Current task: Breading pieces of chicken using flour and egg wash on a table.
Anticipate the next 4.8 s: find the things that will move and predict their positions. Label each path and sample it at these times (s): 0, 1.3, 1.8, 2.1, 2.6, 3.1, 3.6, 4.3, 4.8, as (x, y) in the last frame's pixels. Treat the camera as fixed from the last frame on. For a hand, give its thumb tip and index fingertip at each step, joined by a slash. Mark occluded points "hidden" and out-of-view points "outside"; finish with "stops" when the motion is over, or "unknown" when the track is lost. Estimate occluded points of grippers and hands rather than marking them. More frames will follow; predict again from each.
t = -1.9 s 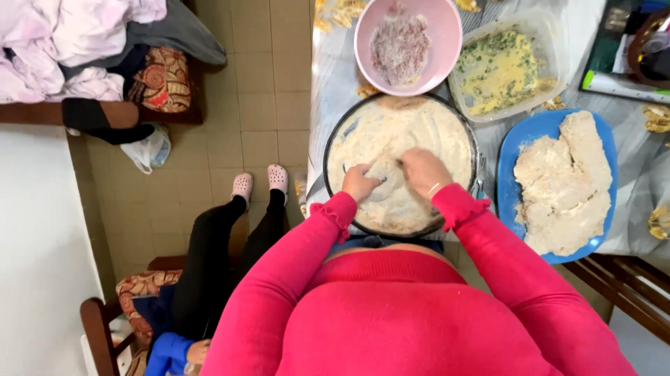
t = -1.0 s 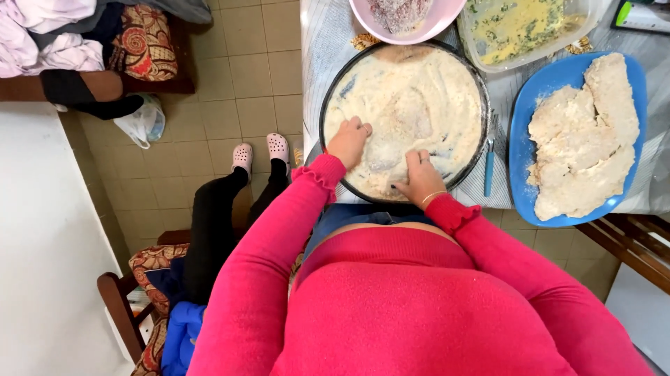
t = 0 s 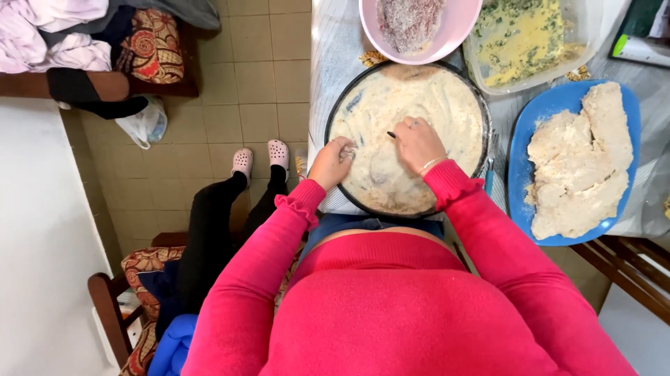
left hand: (349, 158)/(353, 144) (369, 166)/(363, 166) (381, 162)/(379, 154) (377, 149)/(371, 138) (381, 152)/(366, 136) (358, 159)/(345, 147) (381, 183)/(378, 170) (321, 171)/(319, 153) (328, 159)/(321, 140)
right hand: (400, 139)/(401, 139) (424, 165)/(431, 164) (400, 156)/(404, 162) (413, 147)/(416, 148) (425, 148)/(426, 131) (382, 197)/(387, 162) (387, 179)/(387, 162) (339, 160)/(337, 120) (347, 138)/(349, 94)

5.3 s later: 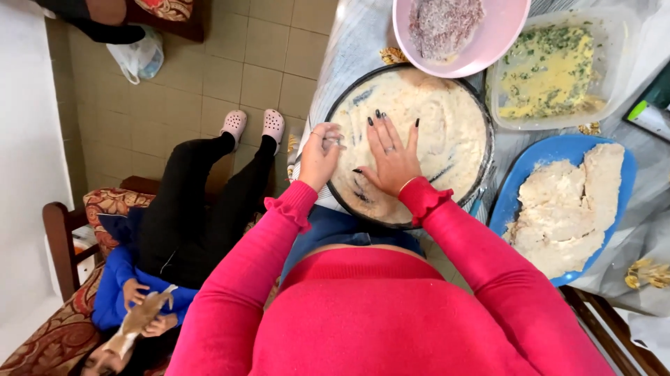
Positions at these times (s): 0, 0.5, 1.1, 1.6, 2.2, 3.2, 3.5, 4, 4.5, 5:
left hand: (335, 147)/(336, 126) (419, 106)/(430, 87) (371, 118)/(380, 106) (339, 134)/(344, 126) (349, 124)/(351, 114) (343, 126)/(350, 113) (327, 108)/(333, 98) (338, 122)/(342, 114) (346, 124)/(350, 114) (352, 129)/(354, 119)
right hand: (359, 167)/(372, 124) (458, 172)/(466, 156) (413, 121)/(425, 91) (377, 139)/(388, 101) (369, 159)/(381, 119) (364, 142)/(374, 104) (366, 146)/(376, 107) (391, 117)/(408, 74) (378, 149)/(393, 106) (371, 178)/(379, 141)

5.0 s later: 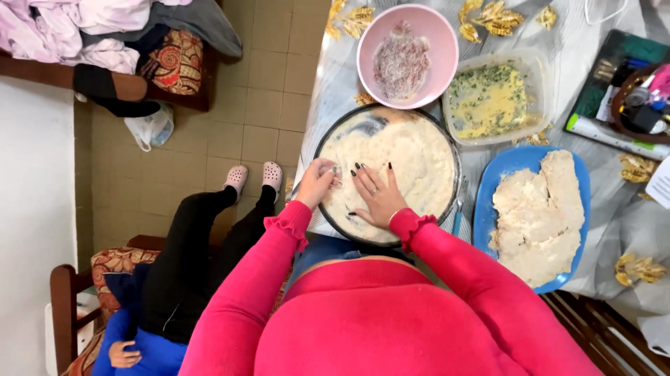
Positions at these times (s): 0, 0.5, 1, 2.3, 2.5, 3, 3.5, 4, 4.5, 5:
breaded chicken cutlet: (393, 175) (393, 175) (380, 182) stops
left hand: (332, 174)/(333, 166) (330, 184)/(332, 176) (318, 190)/(321, 182) (333, 203)/(340, 184) (342, 208)/(350, 196) (363, 191)/(364, 183) (341, 186)/(343, 183) (328, 191)/(327, 183) (328, 199)/(326, 188) (322, 210)/(322, 200)
right hand: (354, 216)/(357, 181) (409, 166)/(433, 151) (391, 158)/(403, 155) (398, 206)/(401, 170) (399, 215)/(397, 186) (398, 200)/(393, 192) (364, 180)/(369, 149) (347, 208)/(350, 172) (406, 160)/(407, 146) (405, 212)/(400, 203)

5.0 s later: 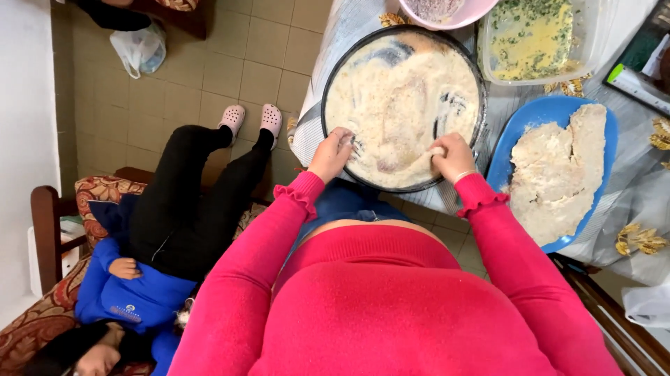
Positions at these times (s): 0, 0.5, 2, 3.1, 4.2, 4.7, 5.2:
left hand: (349, 145)/(351, 134) (362, 150)/(364, 138) (375, 137)/(378, 126) (368, 148)/(370, 134) (356, 147)/(357, 137) (356, 144)/(358, 132) (362, 128)/(364, 117)
right hand: (436, 158)/(432, 148) (411, 159)/(403, 155) (438, 128)/(445, 108) (460, 124)/(450, 100) (382, 146)/(384, 112) (382, 145)/(393, 105) (397, 119)/(426, 75)

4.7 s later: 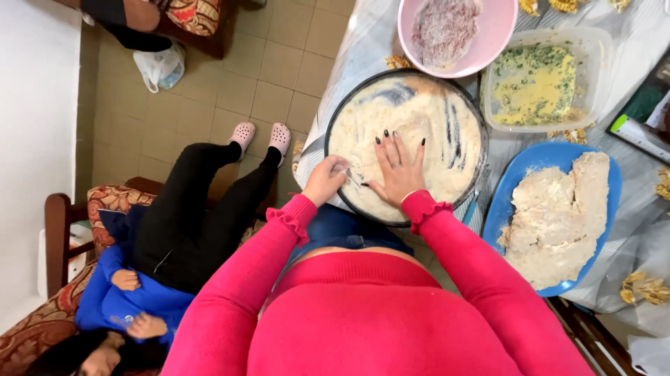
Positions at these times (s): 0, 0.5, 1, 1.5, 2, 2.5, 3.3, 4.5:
breaded chicken cutlet: (406, 155) (406, 155) (406, 155) (427, 158) (433, 181) (439, 184) (568, 264) (564, 232)
left hand: (344, 171)/(347, 160) (350, 157)/(354, 145) (360, 158)/(363, 148) (368, 177)/(371, 164) (397, 181)/(395, 156) (413, 189)/(415, 146) (440, 171)/(447, 152) (401, 167)/(401, 166)
right hand: (368, 177)/(381, 138) (383, 154)/(415, 112) (403, 152)/(429, 119) (432, 127)/(448, 118) (446, 173)/(449, 162) (459, 186)/(458, 178) (600, 285)/(598, 271) (461, 173)/(466, 170)

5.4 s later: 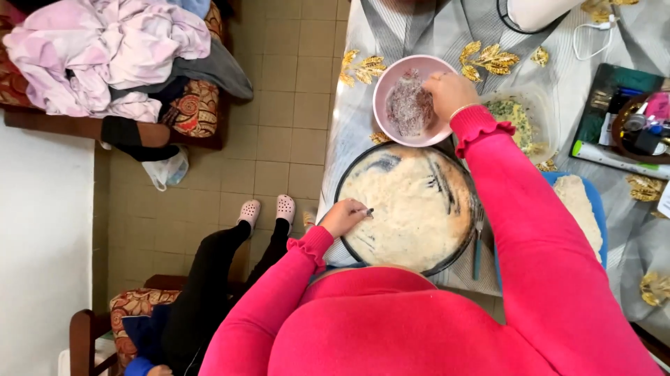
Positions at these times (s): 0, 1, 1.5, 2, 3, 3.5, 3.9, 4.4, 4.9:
floured raw meat slice: (409, 104) (413, 103) (414, 103) (433, 111) (426, 232) (511, 226) (604, 190) (552, 129) (515, 143)
clear plastic egg wash container: (515, 125) (515, 125) (515, 125) (515, 125) (515, 125) (492, 137) (524, 127) (520, 134) (530, 136)
left hand: (365, 214)/(368, 213) (365, 212)/(367, 209) (366, 216)/(369, 212) (373, 220)/(378, 212) (392, 196)/(394, 200) (448, 155)/(445, 164) (470, 166)/(471, 167) (477, 172)/(480, 177) (449, 201)/(452, 205)
right hand: (434, 91)/(428, 92) (407, 89)/(406, 87) (431, 91)/(431, 91) (461, 115)/(464, 114) (443, 242)/(444, 236) (537, 238)/(538, 230) (628, 204)/(631, 195) (562, 139)/(567, 136) (505, 224)/(508, 226)

